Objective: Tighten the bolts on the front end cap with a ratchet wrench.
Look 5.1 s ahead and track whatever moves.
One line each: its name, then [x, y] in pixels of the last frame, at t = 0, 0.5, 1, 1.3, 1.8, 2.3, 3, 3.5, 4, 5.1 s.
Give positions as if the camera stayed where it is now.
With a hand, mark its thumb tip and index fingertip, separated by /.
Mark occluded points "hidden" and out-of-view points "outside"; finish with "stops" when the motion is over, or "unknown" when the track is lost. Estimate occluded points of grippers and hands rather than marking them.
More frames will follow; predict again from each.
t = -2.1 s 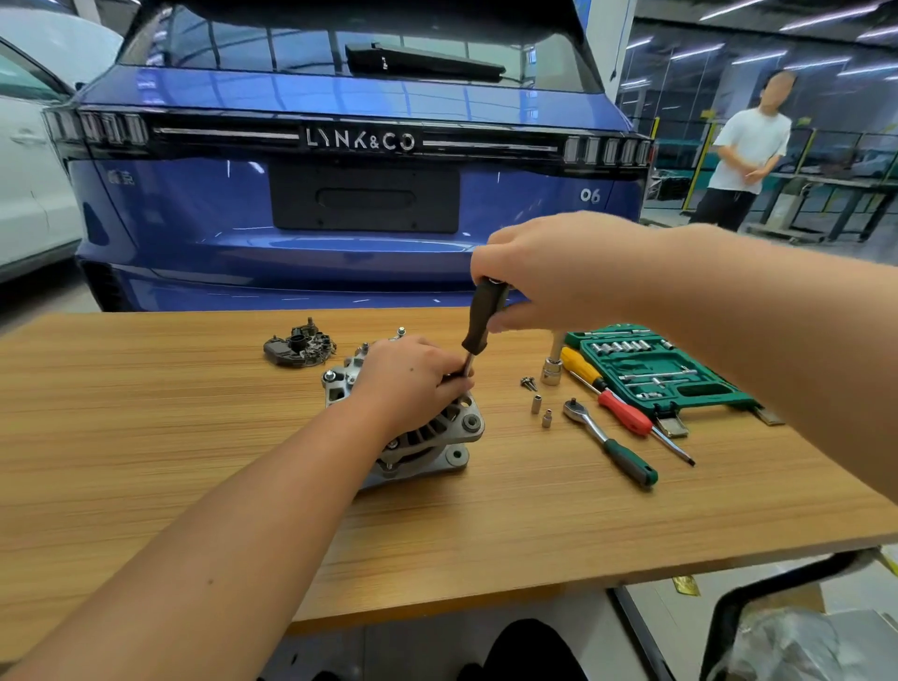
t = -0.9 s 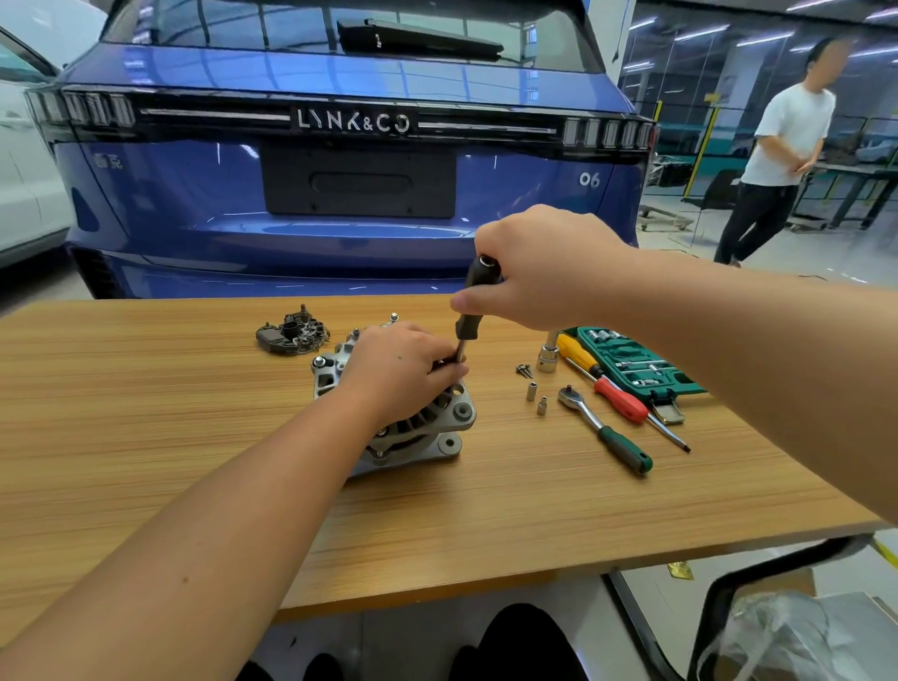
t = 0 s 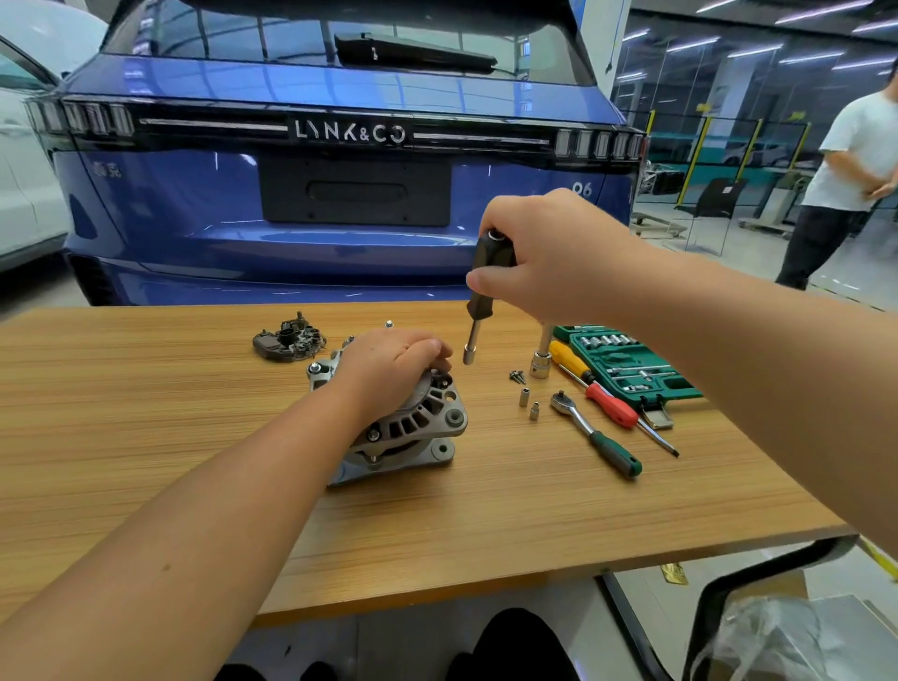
black-handled socket driver: [481, 298] [453, 285] [420, 272] [411, 264] [388, 295] [375, 291] [399, 290] [384, 286] stops
silver alternator: [389, 411] [385, 405] [383, 404] [384, 408] [377, 449] stops
left hand: [434, 337]/[457, 350] [372, 325]/[377, 292] [342, 361]/[360, 401] [334, 372]/[346, 406] [317, 415]/[340, 432] [403, 349]/[385, 313] [405, 331]/[403, 360] [402, 332]/[404, 356] [402, 335]/[405, 352] [399, 332]/[403, 347]
right hand: [464, 271]/[495, 258] [449, 258]/[455, 234] [419, 248]/[423, 222] [413, 234]/[413, 197] [385, 268]/[372, 219] [362, 245]/[368, 233] [398, 244]/[417, 248] [366, 257]/[375, 235] [353, 240]/[388, 227] [350, 225]/[396, 230]

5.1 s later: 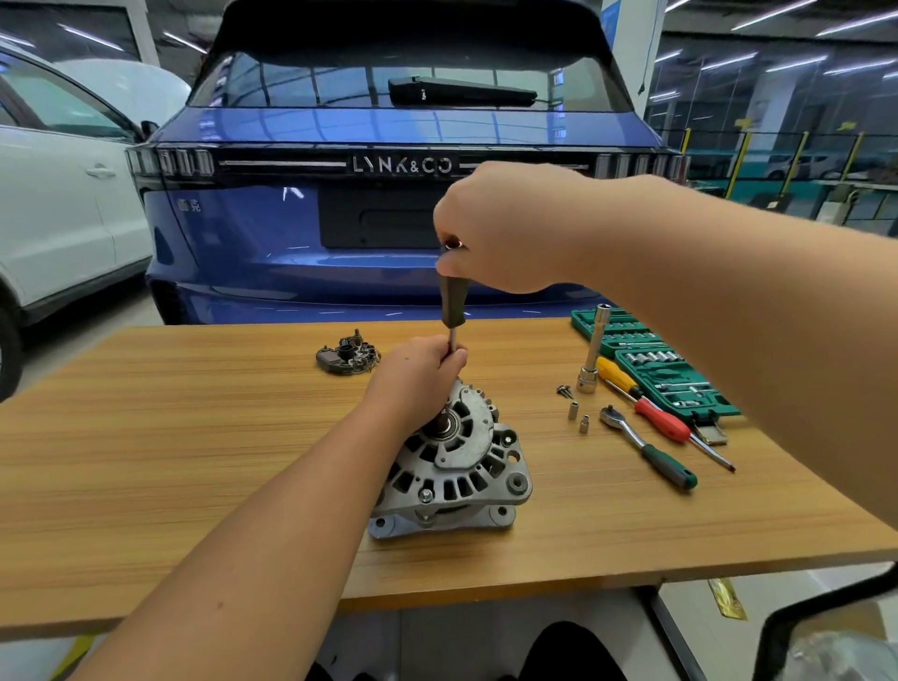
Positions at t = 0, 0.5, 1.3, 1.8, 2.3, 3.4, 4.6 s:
right hand: [433, 251]/[471, 254] [429, 256]/[490, 260] [424, 260]/[476, 260] [426, 259]/[492, 261] [421, 266]/[490, 256] [430, 271]/[482, 265] [422, 261]/[492, 263]

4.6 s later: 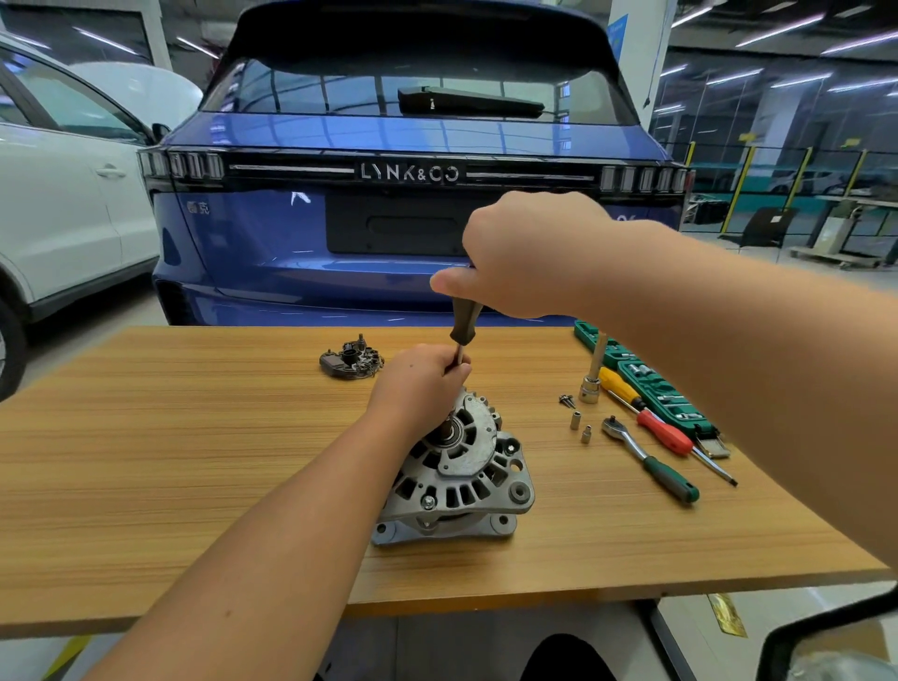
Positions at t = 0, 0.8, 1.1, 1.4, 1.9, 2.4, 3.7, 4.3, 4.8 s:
right hand: [431, 269]/[500, 273] [445, 286]/[485, 282] [431, 302]/[468, 278] [424, 276]/[499, 286] [428, 288]/[493, 283] [438, 276]/[481, 277] [432, 282]/[473, 279] [438, 284]/[443, 271] [431, 289]/[451, 280]

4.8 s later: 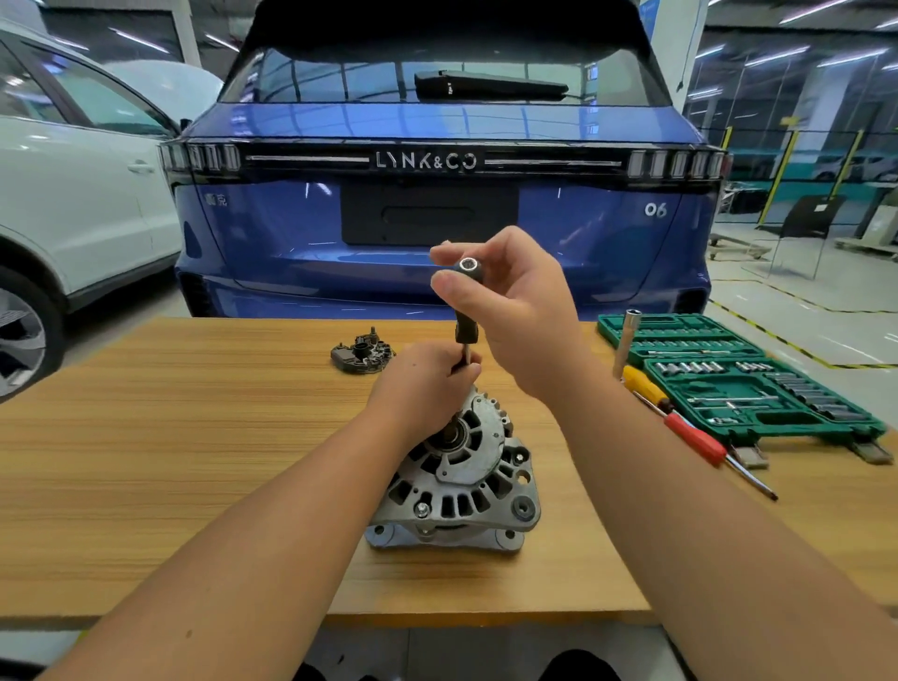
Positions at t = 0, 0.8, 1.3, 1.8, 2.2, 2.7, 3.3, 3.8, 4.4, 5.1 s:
right hand: [434, 279]/[455, 270] [441, 269]/[420, 271] [463, 251]/[423, 263] [449, 259]/[422, 263] [458, 254]/[418, 264] [460, 259]/[418, 270] [459, 262]/[420, 275] [463, 247]/[418, 265] [450, 270]/[424, 269] [447, 265]/[416, 260]

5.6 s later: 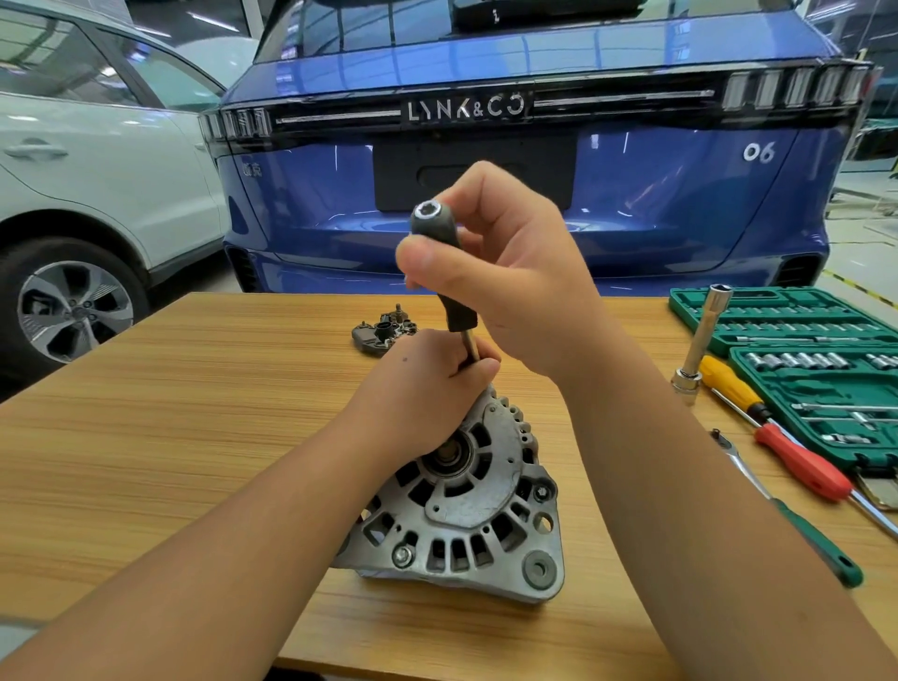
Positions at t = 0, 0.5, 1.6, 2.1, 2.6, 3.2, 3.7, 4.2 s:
right hand: [402, 246]/[424, 241] [423, 244]/[423, 238] [436, 229]/[394, 246] [420, 250]/[429, 236] [412, 247]/[426, 231] [433, 232]/[384, 243] [411, 255]/[451, 236] [425, 255]/[441, 235]

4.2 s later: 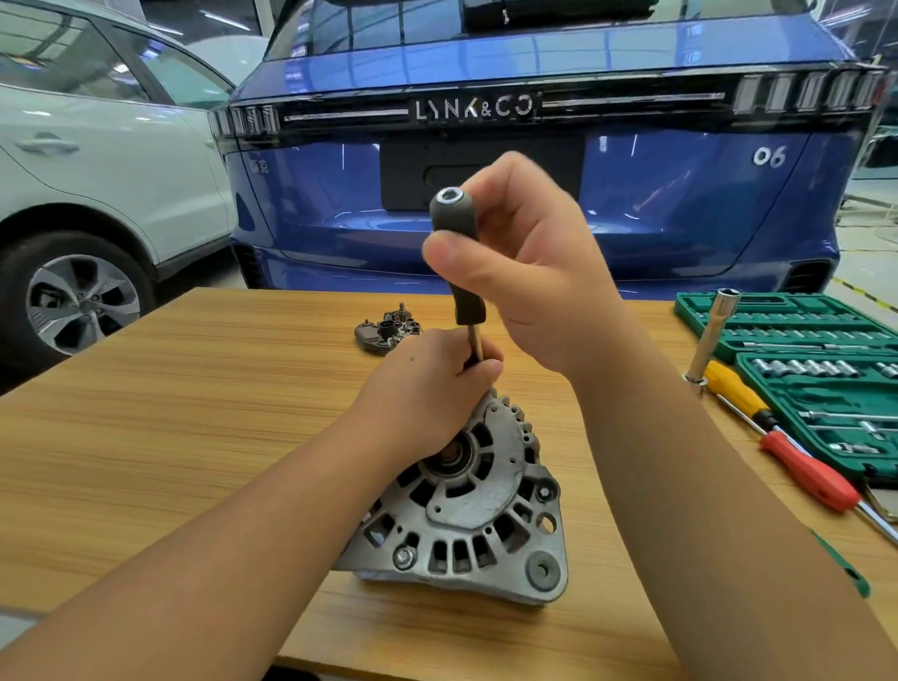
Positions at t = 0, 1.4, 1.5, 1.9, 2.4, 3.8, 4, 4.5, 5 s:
left hand: [498, 357]/[491, 383] [488, 345]/[490, 378] [488, 345]/[485, 381] [498, 341]/[499, 374] [490, 349]/[477, 390] [490, 348]/[483, 386] [494, 342]/[468, 384] [498, 344]/[490, 383] [501, 345]/[495, 378]
right hand: [427, 252]/[444, 232] [445, 242]/[416, 252] [432, 242]/[424, 246] [434, 251]/[429, 243] [407, 246]/[459, 250] [431, 247]/[466, 247] [431, 234]/[486, 244] [438, 232]/[431, 224] [430, 243]/[449, 232]

